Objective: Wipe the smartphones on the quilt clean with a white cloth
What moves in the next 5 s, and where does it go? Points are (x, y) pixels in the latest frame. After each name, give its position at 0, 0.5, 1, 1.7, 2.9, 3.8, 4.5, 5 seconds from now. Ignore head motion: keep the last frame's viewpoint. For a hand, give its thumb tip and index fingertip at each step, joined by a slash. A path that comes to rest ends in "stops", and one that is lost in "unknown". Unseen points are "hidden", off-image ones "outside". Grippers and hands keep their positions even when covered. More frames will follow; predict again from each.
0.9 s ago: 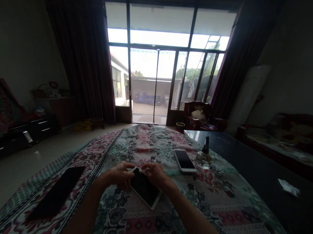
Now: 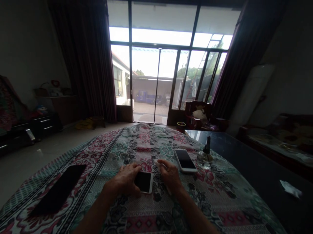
white smartphone: (137, 181) (139, 173) (140, 168) (141, 170) (138, 168) (145, 172) (143, 172) (138, 169)
white cloth: (159, 165) (157, 162) (150, 159) (152, 161) (147, 164) (154, 164) (152, 166) (147, 169)
left hand: (139, 196)/(145, 170) (145, 187)/(147, 167) (145, 179)/(150, 161) (146, 181)/(151, 165) (144, 177)/(147, 164) (152, 184)/(151, 168) (149, 184)/(149, 168) (145, 179)/(145, 167)
right hand: (160, 163)/(156, 162) (159, 164)/(157, 159) (154, 160)/(151, 158) (155, 161)/(151, 160) (152, 165)/(147, 164) (157, 163)/(153, 163) (155, 165)/(151, 164) (152, 168)/(147, 168)

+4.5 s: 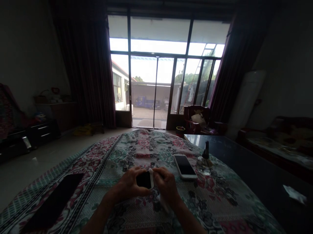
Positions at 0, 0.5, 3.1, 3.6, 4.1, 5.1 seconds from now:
white smartphone: (142, 180) (137, 177) (143, 178) (152, 171) (186, 166) (186, 166)
white cloth: (152, 173) (147, 176) (156, 217) stops
left hand: (148, 193)/(148, 175) (144, 188)/(144, 175) (142, 178)/(142, 177) (147, 170)/(148, 166) (182, 167)/(182, 167) (184, 167)/(182, 165)
right hand: (154, 172)/(150, 172) (152, 176)/(146, 175) (139, 202)/(145, 175) (152, 191)/(155, 168) (192, 182)/(189, 165) (192, 179)/(187, 166)

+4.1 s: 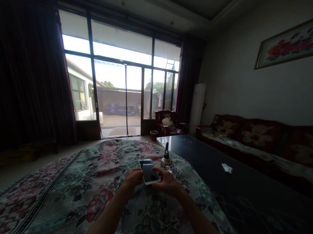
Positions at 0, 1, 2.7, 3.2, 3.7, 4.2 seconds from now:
left hand: (146, 173)/(146, 172) (148, 172)/(147, 171) (134, 170)/(134, 168) unknown
right hand: (153, 185)/(151, 169) (155, 182)/(151, 170) (148, 179)/(153, 166) (96, 208)/(92, 194) outside outside/(33, 218)

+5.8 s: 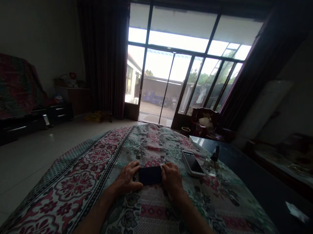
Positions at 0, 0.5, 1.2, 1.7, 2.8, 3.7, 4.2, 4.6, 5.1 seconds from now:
dark blue smartphone: (151, 175) (157, 174) (152, 176) (154, 175) (154, 173) (162, 170) stops
white cloth: (162, 168) (164, 183) (160, 170) (170, 168) (167, 165) (168, 179) (168, 172) (151, 170) (169, 171)
left hand: (140, 187)/(142, 168) (139, 185)/(142, 168) (141, 184)/(142, 168) (141, 184)/(142, 168) (144, 180)/(143, 165) (145, 180)/(147, 166) (146, 179)/(148, 166) (148, 179)/(148, 165) (147, 177)/(150, 164)
right hand: (164, 168)/(161, 170) (145, 181)/(140, 172) (159, 176)/(154, 171) (170, 172)/(165, 170) (168, 172)/(164, 164) (150, 178)/(143, 171) (153, 174)/(147, 171) (155, 178)/(148, 173) (153, 171)/(147, 170)

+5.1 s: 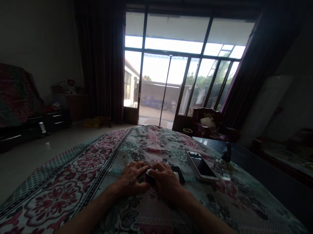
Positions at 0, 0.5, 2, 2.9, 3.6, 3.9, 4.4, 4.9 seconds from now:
white cloth: (175, 177) (176, 176) (177, 178) (175, 179) (173, 176) (172, 171) (177, 176) (175, 180)
right hand: (154, 178)/(147, 177) (154, 177)/(148, 175) (158, 187)/(149, 184) (154, 181)/(147, 177) (152, 178)/(146, 178) (151, 171)/(146, 171) (154, 179)/(150, 180) (151, 184)/(148, 185)

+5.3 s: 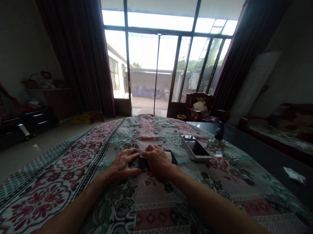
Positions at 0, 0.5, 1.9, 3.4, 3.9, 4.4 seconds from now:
dark blue smartphone: (157, 160) (157, 159) (150, 161) stops
white cloth: (168, 156) (166, 158) (156, 155) (164, 157) (188, 158) (163, 153)
right hand: (146, 158)/(141, 158) (143, 164)/(140, 162) (159, 155)/(153, 156) (142, 160)/(139, 159) (169, 156)/(162, 156) (167, 154)/(161, 154)

